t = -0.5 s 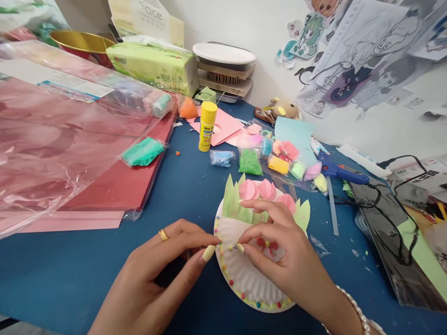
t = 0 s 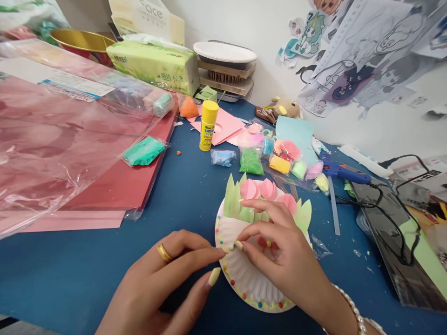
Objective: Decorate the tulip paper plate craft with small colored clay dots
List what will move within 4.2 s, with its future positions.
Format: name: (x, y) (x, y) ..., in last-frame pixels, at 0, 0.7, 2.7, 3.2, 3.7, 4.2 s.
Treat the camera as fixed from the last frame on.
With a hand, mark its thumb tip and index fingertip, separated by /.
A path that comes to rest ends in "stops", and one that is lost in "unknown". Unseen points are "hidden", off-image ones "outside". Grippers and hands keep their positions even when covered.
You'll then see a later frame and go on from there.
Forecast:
left hand: (206, 272)/(224, 253) (220, 268)/(234, 255) unknown
right hand: (245, 241)/(239, 244) (247, 240)/(239, 243) (248, 331)/(241, 244) (249, 329)/(244, 245) (252, 317)/(245, 249) (255, 320)/(247, 252)

